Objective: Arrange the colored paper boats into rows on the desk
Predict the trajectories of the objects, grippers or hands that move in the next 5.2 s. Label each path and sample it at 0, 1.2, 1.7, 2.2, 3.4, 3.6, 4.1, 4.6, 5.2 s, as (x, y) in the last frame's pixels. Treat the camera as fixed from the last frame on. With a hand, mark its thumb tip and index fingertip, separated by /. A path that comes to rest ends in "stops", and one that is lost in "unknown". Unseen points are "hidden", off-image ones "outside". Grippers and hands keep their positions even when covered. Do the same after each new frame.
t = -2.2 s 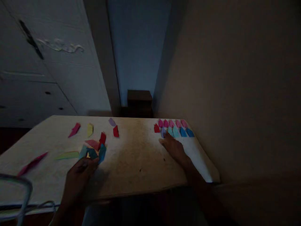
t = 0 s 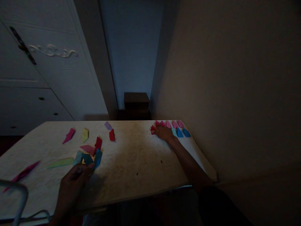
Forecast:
light green paper boat: (62, 163) (62, 163) (62, 163) (62, 163) (62, 163) (62, 163) (62, 163) (54, 166) (67, 166)
left hand: (92, 166)/(88, 174) (93, 165)/(87, 174) (93, 165)/(88, 174) (92, 165)/(88, 174) (66, 171)/(62, 169) (54, 174)/(56, 165) (45, 181)/(52, 175) (43, 177)/(49, 174) (54, 172)/(60, 178)
right hand: (153, 131)/(156, 130) (158, 143)/(158, 136) (157, 141)/(157, 133) (150, 140)/(152, 133) (149, 166)/(154, 174) (149, 166)/(153, 172) (157, 168)/(153, 164) (153, 167)/(154, 167) (149, 164)/(155, 172)

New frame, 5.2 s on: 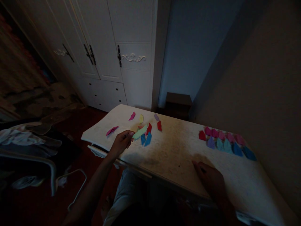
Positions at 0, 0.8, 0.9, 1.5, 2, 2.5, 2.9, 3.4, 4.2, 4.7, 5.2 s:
light green paper boat: (140, 132) (238, 159) (246, 162) (246, 161) (250, 162) stops
yellow paper boat: (142, 119) (142, 119) (142, 119) (142, 119) (142, 119) (142, 119) (142, 119) (142, 119) (142, 122) (145, 120) (173, 127)
left hand: (134, 133)/(133, 138) (226, 154)/(228, 156) (233, 157)/(237, 161) (245, 163)/(241, 161) (245, 162)/(241, 160) (238, 162)/(239, 161) (195, 154)/(196, 156) (150, 146)/(152, 148) (147, 145)/(151, 146) (147, 144)/(151, 145) (148, 144)/(149, 144)
right hand: (193, 162)/(196, 172) (191, 163)/(191, 169) (191, 163)/(192, 168) (189, 167)/(191, 169) (189, 168)/(190, 169) (191, 168)/(191, 171) (194, 164)/(196, 174) (181, 151)/(184, 159) (144, 121)/(142, 122) (147, 123)/(147, 122) (173, 130)/(173, 125)

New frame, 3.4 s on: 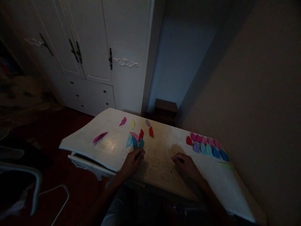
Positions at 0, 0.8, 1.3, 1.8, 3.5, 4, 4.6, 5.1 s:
yellow paper boat: (133, 124) (133, 127) (137, 126) (164, 133) (206, 156) (207, 156) (206, 156) (208, 156)
left hand: (144, 152)/(145, 155) (141, 151)/(144, 152) (140, 151)/(144, 152) (141, 150)/(142, 151) (137, 149)/(136, 148) (138, 149)/(136, 148) (141, 149)/(138, 149) (141, 150)/(138, 148)
right hand: (173, 156)/(175, 163) (135, 127)/(133, 127) (139, 128)/(138, 127) (165, 136)/(165, 131) (213, 166)/(212, 158) (219, 168)/(217, 162) (206, 164)/(208, 156) (205, 163)/(207, 158)

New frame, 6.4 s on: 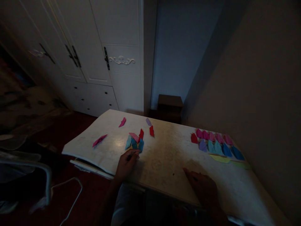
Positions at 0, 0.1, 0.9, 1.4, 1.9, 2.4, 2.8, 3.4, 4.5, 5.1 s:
magenta paper boat: (99, 141) (99, 141) (103, 141) (130, 141) (194, 154) (201, 154) (199, 151) stops
left hand: (138, 152)/(139, 152) (133, 150)/(135, 150) (97, 143)/(100, 142) (124, 143)/(124, 142) (187, 151)/(186, 150) (193, 148)/(196, 149) (192, 146)/(193, 145) (197, 153)/(195, 149) (188, 159)/(191, 156) (159, 165)/(163, 166)
right hand: (186, 171)/(186, 175) (186, 171)/(186, 175) (195, 180)/(187, 168) (186, 169)/(188, 178) (188, 170)/(188, 181) (189, 171)/(192, 185) (190, 171)/(194, 185) (190, 171)/(194, 185) (190, 170)/(198, 184) (148, 132)/(150, 133)

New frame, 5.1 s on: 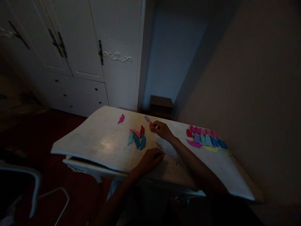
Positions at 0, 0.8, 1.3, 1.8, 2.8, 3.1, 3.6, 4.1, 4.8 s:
deep pink paper boat: (121, 119) (120, 121) (127, 118) (164, 124) (215, 152) (228, 160) (228, 158) (230, 157) (231, 159)
left hand: (164, 157)/(167, 157) (163, 157)/(167, 156) (162, 156)/(165, 156) (162, 153)/(163, 153) (162, 150)/(157, 149) (162, 151)/(156, 149) (163, 150)/(156, 149) (164, 151)/(159, 149) (138, 135)/(140, 134)
right hand: (151, 127)/(151, 128) (123, 121)/(121, 121) (130, 121)/(128, 118) (163, 128)/(163, 124) unknown

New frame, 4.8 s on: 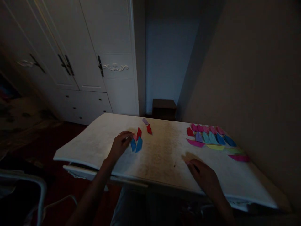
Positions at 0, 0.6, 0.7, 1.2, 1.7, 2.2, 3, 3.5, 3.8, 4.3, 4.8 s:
light pink paper boat: (135, 137) (135, 137) (135, 137) (134, 137) (134, 137) (134, 138) (130, 132) (173, 140) (210, 149) (228, 159) (225, 154)
left hand: (132, 137)/(135, 136) (127, 134)/(132, 133) (128, 134)/(132, 133) (127, 136)/(130, 136) (130, 135)/(131, 134) (132, 137)/(130, 136) (129, 132)/(129, 131) (169, 140)/(166, 140) (202, 149)/(202, 150) (222, 160)/(218, 160) (219, 154)/(214, 154)
right hand: (187, 162)/(186, 166) (190, 165)/(189, 168) (190, 165)/(190, 168) (190, 165)/(190, 168) (190, 165)/(190, 168) (191, 166)/(190, 169) (191, 167)/(189, 169) (191, 165)/(189, 171) (188, 164)/(188, 169) (185, 166)/(184, 167) (185, 169)/(185, 172)

